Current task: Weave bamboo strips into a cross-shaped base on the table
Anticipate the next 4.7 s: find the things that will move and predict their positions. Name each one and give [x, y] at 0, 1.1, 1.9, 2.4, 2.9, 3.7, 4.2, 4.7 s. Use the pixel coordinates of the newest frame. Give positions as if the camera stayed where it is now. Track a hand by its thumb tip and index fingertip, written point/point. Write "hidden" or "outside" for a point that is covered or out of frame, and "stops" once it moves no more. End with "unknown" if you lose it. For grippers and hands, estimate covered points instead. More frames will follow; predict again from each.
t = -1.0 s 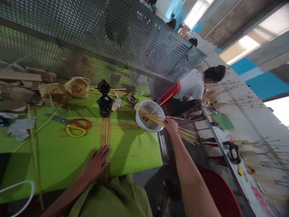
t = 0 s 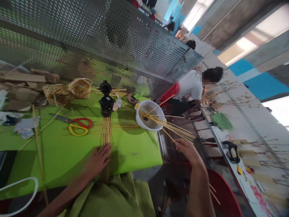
thin bamboo strip: [178, 145] [129, 148] [127, 148] [123, 155] [120, 153] [127, 139] [114, 143] [126, 147]
thin bamboo strip: [178, 145] [129, 148] [136, 142] [161, 131] [158, 125] hidden hidden hidden
thin bamboo strip: [178, 145] [129, 148] [127, 148] [123, 155] [120, 153] [125, 136] [156, 123] [158, 120]
left hand: [108, 157]/[112, 148] [123, 143]/[124, 141] [122, 145]/[123, 143] [114, 142]/[115, 140] [105, 142]/[107, 140] [127, 134]/[128, 134] [115, 136]/[116, 132] [100, 133]/[101, 129]
right hand: [174, 142]/[173, 143] [131, 150]/[131, 149] [139, 144]/[139, 145] [161, 135]/[161, 134] [156, 124]/[157, 124] [134, 147]/[133, 146] [156, 129]/[157, 130] [155, 118]/[155, 114]

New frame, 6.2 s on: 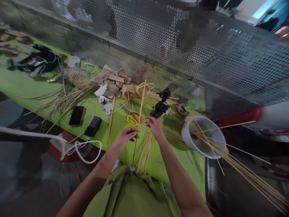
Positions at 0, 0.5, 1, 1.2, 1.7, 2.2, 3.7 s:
red and yellow scissors: [131, 116] [131, 116] [138, 125] [141, 129] [153, 153] [155, 158] [162, 160]
thin bamboo strip: [139, 125] [129, 129] [131, 128] [132, 127] [140, 127] [143, 128] [140, 132]
left hand: [139, 132]/[138, 132] [131, 132]/[128, 129] [132, 134]/[130, 126] [134, 134]/[132, 125] [143, 137]/[141, 129] [147, 139]/[143, 129] [142, 128]/[139, 130]
right hand: [147, 118]/[144, 118] [136, 122]/[134, 119] unknown

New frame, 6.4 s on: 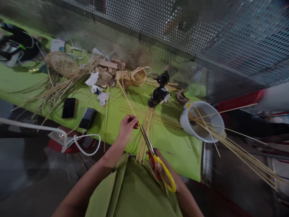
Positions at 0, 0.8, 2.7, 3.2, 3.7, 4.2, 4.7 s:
left hand: [139, 118]/[136, 120] [138, 119]/[135, 121] [139, 116]/[135, 118] [141, 118]/[137, 120] [143, 120]/[139, 122] [143, 121]/[139, 123] [143, 122]/[139, 124]

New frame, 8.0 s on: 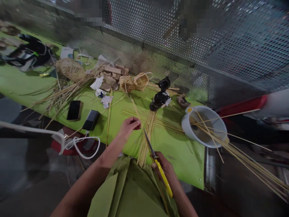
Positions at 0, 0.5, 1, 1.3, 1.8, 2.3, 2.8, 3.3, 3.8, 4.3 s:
red and yellow scissors: [156, 162] [156, 159] [155, 158] [155, 158] [157, 159] [155, 158] stops
right hand: [151, 162]/[150, 159] [150, 160]/[150, 156] [150, 158]/[150, 154] [150, 158]/[150, 153] [151, 161]/[152, 154] [149, 159]/[150, 154] stops

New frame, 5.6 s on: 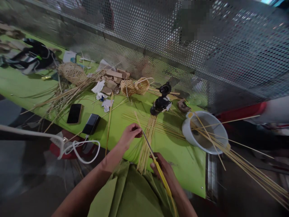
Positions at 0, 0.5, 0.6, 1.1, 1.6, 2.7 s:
thin bamboo strip: [147, 140] [150, 148] [150, 148] [148, 150] [148, 150] [146, 139]
left hand: [144, 129]/[140, 131] [143, 127]/[139, 130] [142, 125]/[139, 127] [141, 123]/[137, 126] [141, 125]/[137, 127] [143, 125]/[140, 128]

